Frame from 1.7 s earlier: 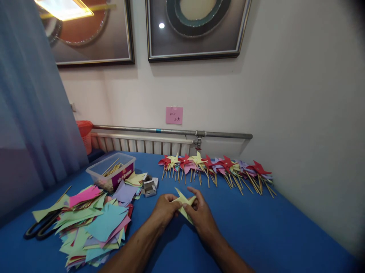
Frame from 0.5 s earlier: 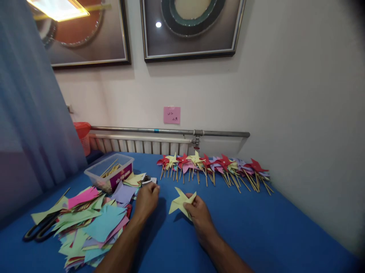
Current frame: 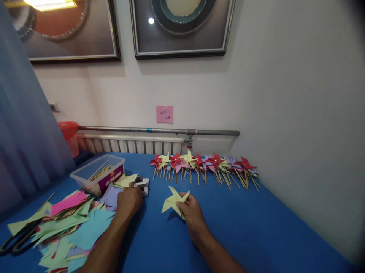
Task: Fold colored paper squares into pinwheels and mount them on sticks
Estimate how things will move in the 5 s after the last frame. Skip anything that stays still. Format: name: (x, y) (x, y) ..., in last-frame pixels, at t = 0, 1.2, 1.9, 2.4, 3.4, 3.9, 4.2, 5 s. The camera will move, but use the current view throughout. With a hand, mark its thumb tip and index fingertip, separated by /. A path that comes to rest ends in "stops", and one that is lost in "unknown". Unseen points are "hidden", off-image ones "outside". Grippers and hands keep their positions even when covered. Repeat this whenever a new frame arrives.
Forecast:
yellow paper pinwheel: (176, 202) (175, 202) (182, 197) stops
left hand: (140, 190)/(140, 192) (137, 187)/(138, 189) (157, 208)/(162, 212) (161, 210)/(163, 215) (160, 207)/(161, 212) (157, 211)/(161, 214) (157, 212)/(160, 216) (157, 199)/(159, 202)
right hand: (177, 201)/(179, 194) (176, 202)/(178, 194) (182, 197)/(185, 190) stops

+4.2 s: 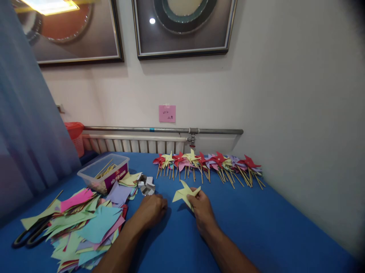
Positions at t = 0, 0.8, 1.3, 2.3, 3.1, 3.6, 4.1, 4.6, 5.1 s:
yellow paper pinwheel: (186, 193) (186, 194) (181, 199) stops
left hand: (161, 209)/(164, 214) (161, 197)/(163, 200) (177, 202)/(177, 204) (174, 200)/(173, 203) stops
right hand: (187, 194)/(189, 188) (186, 195)/(188, 189) (178, 199)/(182, 191) (176, 202)/(178, 193) (177, 199)/(180, 191) stops

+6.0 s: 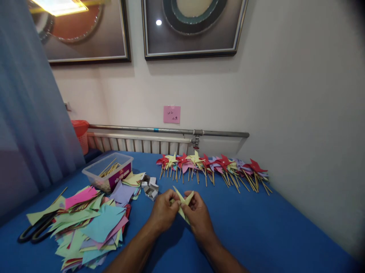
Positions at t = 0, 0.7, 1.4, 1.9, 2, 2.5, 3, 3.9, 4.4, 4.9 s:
left hand: (178, 202)/(178, 203) (179, 194)/(176, 191) (182, 204)/(179, 204) stops

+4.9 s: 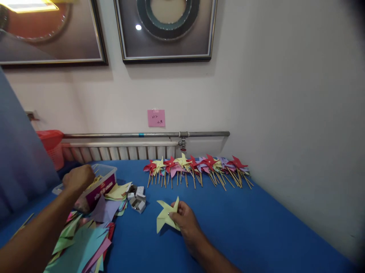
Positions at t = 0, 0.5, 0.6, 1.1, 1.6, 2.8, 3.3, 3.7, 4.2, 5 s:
yellow paper pinwheel: (168, 215) (172, 209) (172, 210) (167, 213) (168, 214) (173, 208) (176, 204) (182, 200) (179, 203) (174, 207)
wooden stick: hidden (157, 200) (151, 199) (156, 201) (155, 206) (151, 214) (158, 205) (159, 210) (162, 216) hidden
left hand: (95, 169)/(92, 173) (160, 198)/(158, 205) (160, 197)/(159, 206) (169, 212)/(165, 208) (170, 212)/(165, 207) (140, 188)/(151, 197) (159, 197)/(158, 204) (158, 206)/(158, 212) (154, 218)/(159, 219) (161, 211)/(163, 216)
right hand: (169, 213)/(171, 206) (172, 208)/(174, 201) (171, 208)/(174, 201) (167, 212)/(170, 203) (167, 212)/(170, 208) (172, 206)/(172, 200) (175, 202)/(177, 199) (179, 199)/(181, 196) (176, 201)/(179, 198) (172, 205)/(175, 201)

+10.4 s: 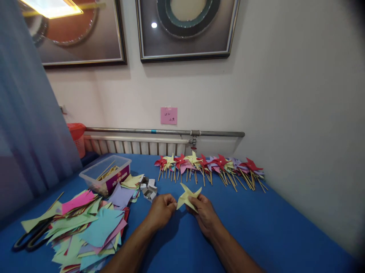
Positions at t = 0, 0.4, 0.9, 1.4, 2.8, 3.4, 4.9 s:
yellow paper pinwheel: (188, 197) (188, 197) (192, 196) (192, 196) (169, 178) (173, 178) (212, 158)
wooden stick: (175, 203) (175, 204) (177, 203) (178, 205) (173, 195) (175, 197) (215, 173)
left hand: (175, 204)/(175, 208) (175, 205)/(175, 209) (172, 206)/(173, 208) (170, 209)/(174, 212) (178, 200)/(172, 203) (178, 200)/(174, 202) (183, 208)/(179, 210)
right hand: (186, 196)/(188, 194) (187, 196)/(188, 193) (191, 194)/(191, 192) (191, 194)/(192, 192) (175, 208)/(175, 206) (176, 210)/(176, 208) (217, 178)/(214, 181)

